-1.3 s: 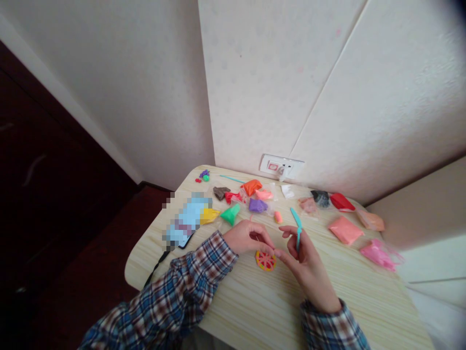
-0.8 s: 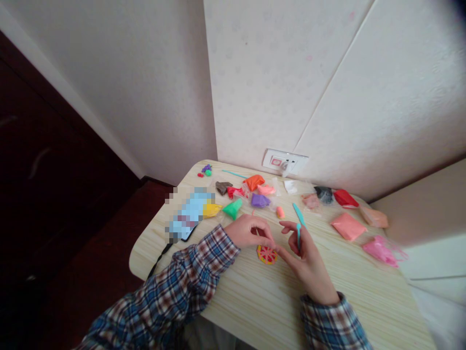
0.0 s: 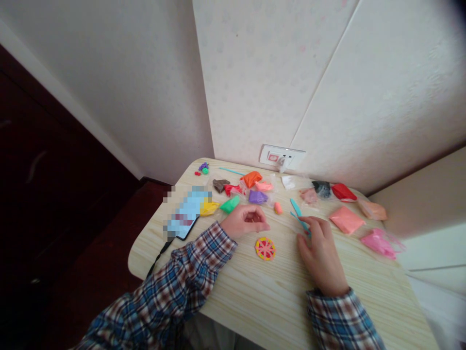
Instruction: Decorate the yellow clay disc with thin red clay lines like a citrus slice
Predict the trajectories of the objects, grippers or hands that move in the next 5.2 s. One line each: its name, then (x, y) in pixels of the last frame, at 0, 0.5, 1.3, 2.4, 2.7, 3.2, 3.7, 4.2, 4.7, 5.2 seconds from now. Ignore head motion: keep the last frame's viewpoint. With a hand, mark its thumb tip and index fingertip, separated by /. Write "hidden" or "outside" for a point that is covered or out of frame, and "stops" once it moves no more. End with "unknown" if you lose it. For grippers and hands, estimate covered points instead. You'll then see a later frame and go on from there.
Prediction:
thin pinkish-red clay strand: (262, 222) (260, 220) (257, 224) (260, 225) (262, 229) stops
left hand: (274, 230)/(263, 226) (272, 223)/(262, 223) (274, 229)/(266, 228) (273, 231)/(270, 230) (275, 237)/(272, 236) (277, 241)/(271, 240) (277, 240)/(272, 239) (279, 242)/(273, 238) (278, 242)/(268, 239) (277, 234)/(268, 231)
right hand: (301, 235)/(297, 218) (314, 234)/(306, 222) (299, 234)/(293, 226) (276, 241)/(274, 231) (277, 241)/(273, 235) (279, 241)/(275, 238) (279, 241)/(276, 238) (279, 241)/(276, 239) (278, 242)/(276, 240) (290, 234)/(287, 233)

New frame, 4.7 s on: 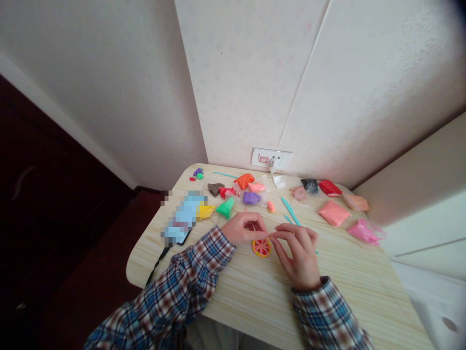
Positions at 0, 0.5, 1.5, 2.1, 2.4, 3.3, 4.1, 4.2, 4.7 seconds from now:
left hand: (273, 239)/(264, 237) (272, 231)/(263, 229) (265, 220)/(258, 220) (267, 222)/(259, 221) (266, 222)/(259, 220) (267, 223)/(260, 222) (267, 223)/(259, 222) (267, 223)/(259, 222) (270, 230)/(263, 229)
right hand: (273, 239)/(272, 237) (284, 230)/(281, 230) (289, 228)/(287, 231) (287, 232)/(286, 240) (276, 243)/(273, 246) (280, 263)/(266, 251) (285, 267)/(267, 249) (287, 267)/(268, 250) (287, 255)/(275, 244)

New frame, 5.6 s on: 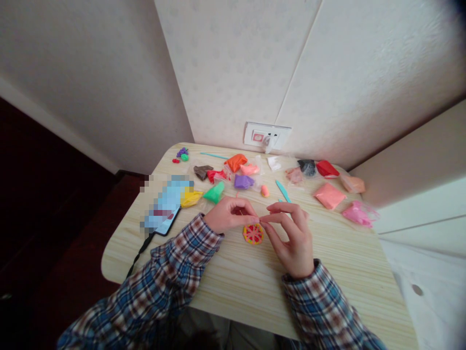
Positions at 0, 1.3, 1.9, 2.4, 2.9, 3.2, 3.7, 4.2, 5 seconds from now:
left hand: (261, 223)/(254, 223) (259, 222)/(256, 221) (256, 219)/(252, 219) (259, 218)/(254, 217) (257, 215)/(252, 213) (252, 218)/(250, 217) stops
right hand: (264, 222)/(262, 222) (264, 221)/(262, 221) (269, 221)/(267, 220) (273, 218)/(269, 218) (272, 219)/(272, 221) (274, 218)/(274, 223) (269, 223)/(269, 225) (261, 233)/(258, 233) (273, 241)/(254, 229)

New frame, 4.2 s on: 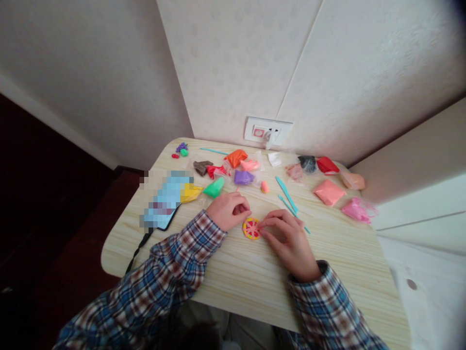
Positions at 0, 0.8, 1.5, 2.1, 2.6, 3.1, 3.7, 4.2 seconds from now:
yellow clay citrus-slice disc: (252, 228) (252, 228) (252, 228) (252, 228) (255, 227) (254, 227) (262, 228) (265, 230)
thin pinkish-red clay strand: (246, 211) hidden hidden hidden (238, 193) stops
left hand: (250, 214)/(248, 214) (249, 213)/(248, 214) (249, 213)/(248, 214) (249, 212)/(249, 214) (253, 218)/(250, 218) (252, 218)/(250, 219) (258, 219)/(255, 219) (261, 227)/(258, 223)
right hand: (261, 229)/(258, 228) (273, 236)/(254, 224) (277, 237)/(257, 221) (254, 236)/(254, 219) (258, 235)/(257, 216) (258, 237)/(256, 217) (267, 227)/(264, 225) (269, 227)/(266, 231)

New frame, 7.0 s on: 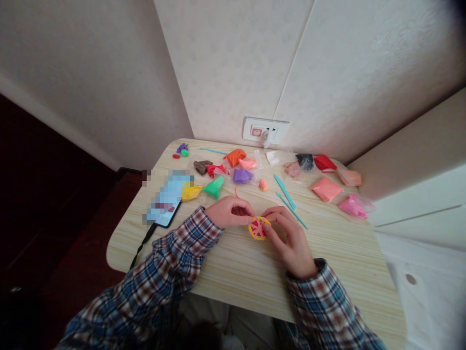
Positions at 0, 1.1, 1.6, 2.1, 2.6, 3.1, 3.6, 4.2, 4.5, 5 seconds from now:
thin pinkish-red clay strand: (237, 193) (248, 201) (244, 198) (243, 196) (237, 198) (236, 200) (237, 199) (237, 200) (236, 199) (236, 195)
left hand: (257, 225)/(253, 222) (256, 211)/(254, 208) (250, 200)/(249, 198) (247, 195)/(247, 195) (242, 189)/(242, 190) (241, 188)/(242, 189) (242, 188)/(241, 189) (241, 188)/(242, 190) (239, 187)/(242, 190) (237, 208)/(239, 204)
right hand: (262, 224)/(260, 228) (267, 226)/(257, 222) (262, 257)/(251, 230) (250, 271)/(244, 232) (244, 259)/(243, 220) (255, 248)/(257, 205) (303, 216)/(281, 216) (247, 217)/(266, 234) (247, 220)/(267, 238) (280, 213)/(288, 241)

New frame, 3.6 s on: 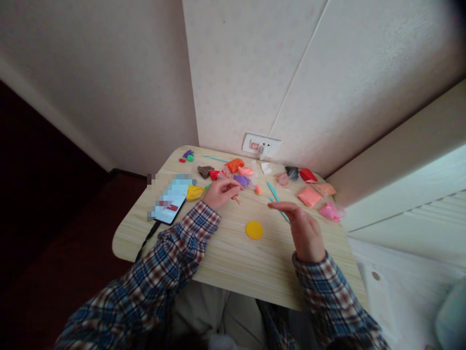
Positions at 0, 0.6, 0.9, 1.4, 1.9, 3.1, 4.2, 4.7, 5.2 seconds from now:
yellow clay citrus-slice disc: (254, 229) (254, 229) (254, 229) (254, 229) (254, 229) hidden (253, 208) (260, 191) (256, 192)
left hand: (242, 190)/(241, 191) (241, 190)/(241, 192) (240, 190)/(242, 193) (238, 205)/(239, 204) (255, 272)/(263, 232) (256, 270)/(267, 235) (251, 198)/(248, 212) (257, 185)/(254, 198) (255, 189)/(252, 202)
right hand: (290, 211)/(273, 213) (247, 213)/(261, 230) (246, 216)/(261, 233) (273, 212)/(279, 236) (289, 208)/(287, 229) (289, 205)/(285, 226) (272, 212)/(264, 227) (263, 194)/(257, 209) (258, 200)/(255, 218)

